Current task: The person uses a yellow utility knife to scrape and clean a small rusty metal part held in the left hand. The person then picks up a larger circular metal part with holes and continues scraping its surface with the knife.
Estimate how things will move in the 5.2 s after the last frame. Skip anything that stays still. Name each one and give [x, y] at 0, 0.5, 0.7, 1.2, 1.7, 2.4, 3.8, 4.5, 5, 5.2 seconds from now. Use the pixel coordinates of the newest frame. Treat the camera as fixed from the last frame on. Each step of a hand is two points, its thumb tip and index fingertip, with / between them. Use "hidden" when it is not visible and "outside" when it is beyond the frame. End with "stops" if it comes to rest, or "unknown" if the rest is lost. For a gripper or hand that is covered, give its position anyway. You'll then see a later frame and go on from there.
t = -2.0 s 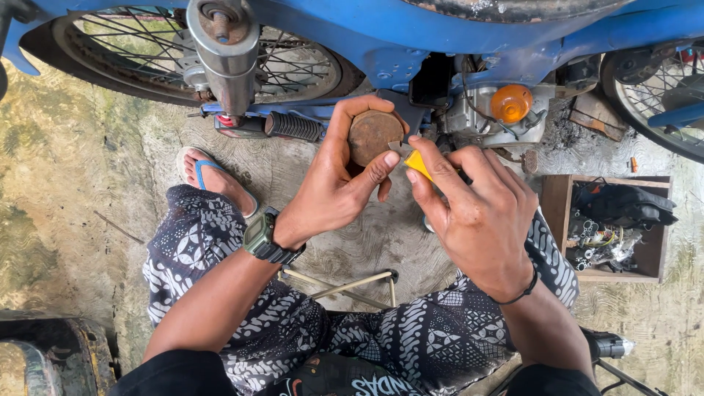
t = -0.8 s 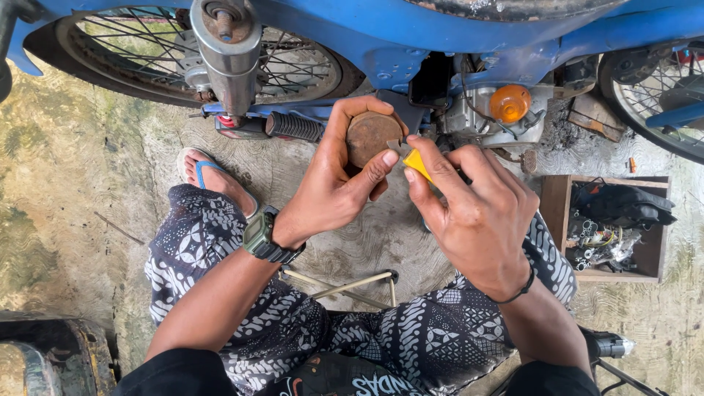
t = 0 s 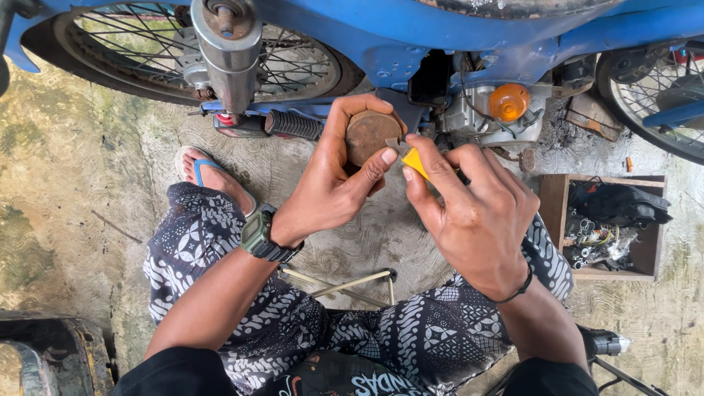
round rusty metal part: [373, 137] [374, 139] [372, 138] [371, 138] [371, 140] [368, 140] [366, 142] [363, 138] stops
left hand: [394, 153]/[387, 109] [395, 159]/[386, 112] [393, 157]/[385, 111] [393, 156]/[385, 111] [395, 161]/[386, 112] [390, 157]/[383, 111] [389, 164]/[381, 115] [385, 157]/[376, 109] [385, 159]/[375, 112] [385, 167]/[370, 108]
right hand: [410, 169]/[412, 139] [411, 173]/[409, 146] [411, 169]/[410, 141] [410, 169]/[410, 145] [409, 175]/[408, 148] [409, 169]/[406, 143] [405, 175]/[403, 151] [399, 168]/[400, 145] [400, 169]/[400, 149] [408, 171]/[410, 147]

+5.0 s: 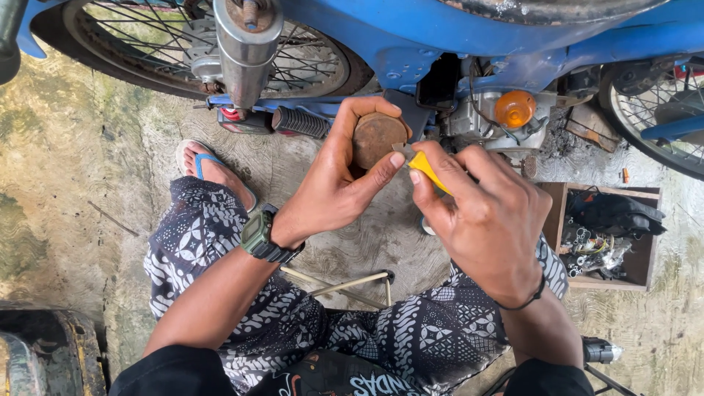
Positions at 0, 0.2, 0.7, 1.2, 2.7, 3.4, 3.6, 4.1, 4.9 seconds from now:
round rusty metal part: [380, 140] [377, 138] [367, 142] [387, 135] [376, 147] [371, 149] stops
yellow utility knife: [425, 167] [436, 167] [470, 151] [465, 162] [424, 158] [420, 160] [417, 162] [412, 167] [412, 166]
left hand: [402, 160]/[394, 112] [402, 168]/[390, 108] [394, 142]/[393, 121] [356, 108]/[405, 98] [357, 120]/[391, 127] [349, 120]/[385, 129] [350, 120]/[386, 129] [347, 120]/[384, 128] [341, 118]/[380, 127]
right hand: [417, 170]/[418, 150] [425, 172]/[428, 149] [460, 144]/[453, 122] [444, 152]/[448, 132] [394, 149]/[417, 147] [391, 152]/[414, 150] [387, 156]/[410, 155] [384, 161]/[410, 164] [384, 161]/[409, 162]

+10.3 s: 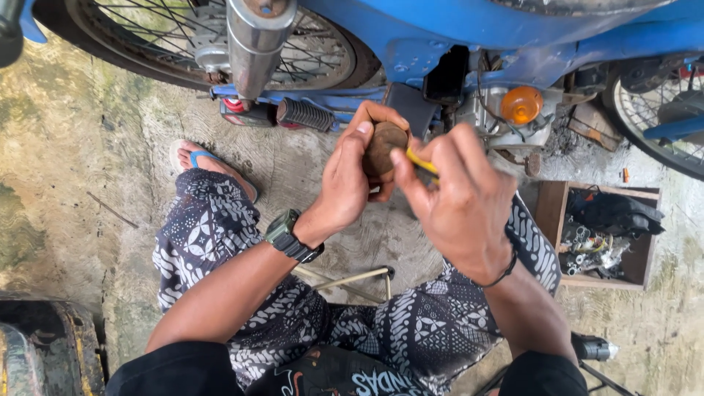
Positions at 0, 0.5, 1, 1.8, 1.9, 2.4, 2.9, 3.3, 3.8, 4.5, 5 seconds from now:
round rusty metal part: [384, 148] [385, 148] [381, 148] [375, 147] [376, 146] [375, 144] [372, 144] [372, 144] [368, 142] [368, 142] [373, 146]
yellow utility knife: [421, 162] [418, 165] [414, 168] [419, 162] [406, 171] [406, 170] [411, 166] [405, 170] [408, 164] [406, 167] [401, 173]
left hand: [363, 120]/[398, 127] [361, 119]/[398, 128] [357, 120]/[394, 128] [351, 118]/[388, 127] [350, 117]/[387, 125] [350, 117]/[387, 124] [344, 113]/[385, 124] [344, 115]/[383, 123] [341, 112]/[380, 121] [341, 112]/[379, 121] [345, 117]/[384, 125]
right hand: [393, 155]/[423, 160] [393, 158]/[419, 161] [391, 163]/[417, 166] [392, 156]/[418, 159] [385, 167]/[409, 168] [383, 168]/[410, 169] [384, 162]/[411, 164] [379, 166]/[405, 167] [382, 162]/[407, 163] [380, 163]/[407, 165] [379, 167]/[406, 171]

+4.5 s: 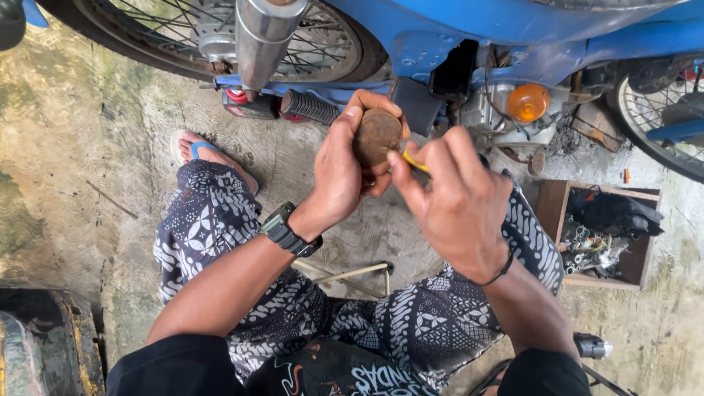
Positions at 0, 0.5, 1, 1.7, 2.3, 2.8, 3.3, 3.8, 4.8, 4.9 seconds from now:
round rusty metal part: [377, 136] [383, 141] [387, 145] [388, 149] stops
left hand: [351, 105]/[389, 116] [355, 111]/[394, 120] [368, 112]/[402, 129] [371, 116]/[404, 136] [367, 111]/[403, 133] [369, 115]/[404, 136] [369, 115]/[402, 135] [370, 113]/[402, 136] [368, 118]/[401, 140] [370, 120]/[403, 140]

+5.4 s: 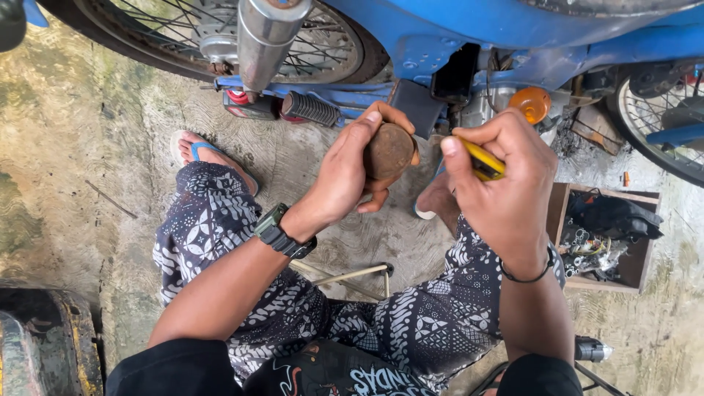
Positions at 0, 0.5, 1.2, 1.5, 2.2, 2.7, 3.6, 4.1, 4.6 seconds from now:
round rusty metal part: [388, 152] [374, 134] [371, 129] [368, 128] [382, 136] [379, 144] [327, 108] [367, 140] [323, 125]
yellow utility knife: [480, 157] [463, 148] [437, 147] [425, 155] [424, 161] [415, 165] [393, 127] [441, 167] hidden
left hand: [372, 111]/[405, 132] [396, 133]/[392, 117] [350, 114]/[383, 100] [341, 107]/[377, 98] [359, 116]/[394, 109] [350, 124]/[401, 113] [298, 64]/[338, 86] [351, 104]/[382, 124] [304, 85]/[335, 106]
right hand: [443, 135]/[463, 142] [419, 149]/[459, 137] [410, 148]/[426, 133] [382, 172]/[408, 126] [379, 173]/[405, 105] [362, 171]/[401, 121] [371, 126]/[374, 112] [405, 155]/[431, 145] [353, 280]/[364, 269]

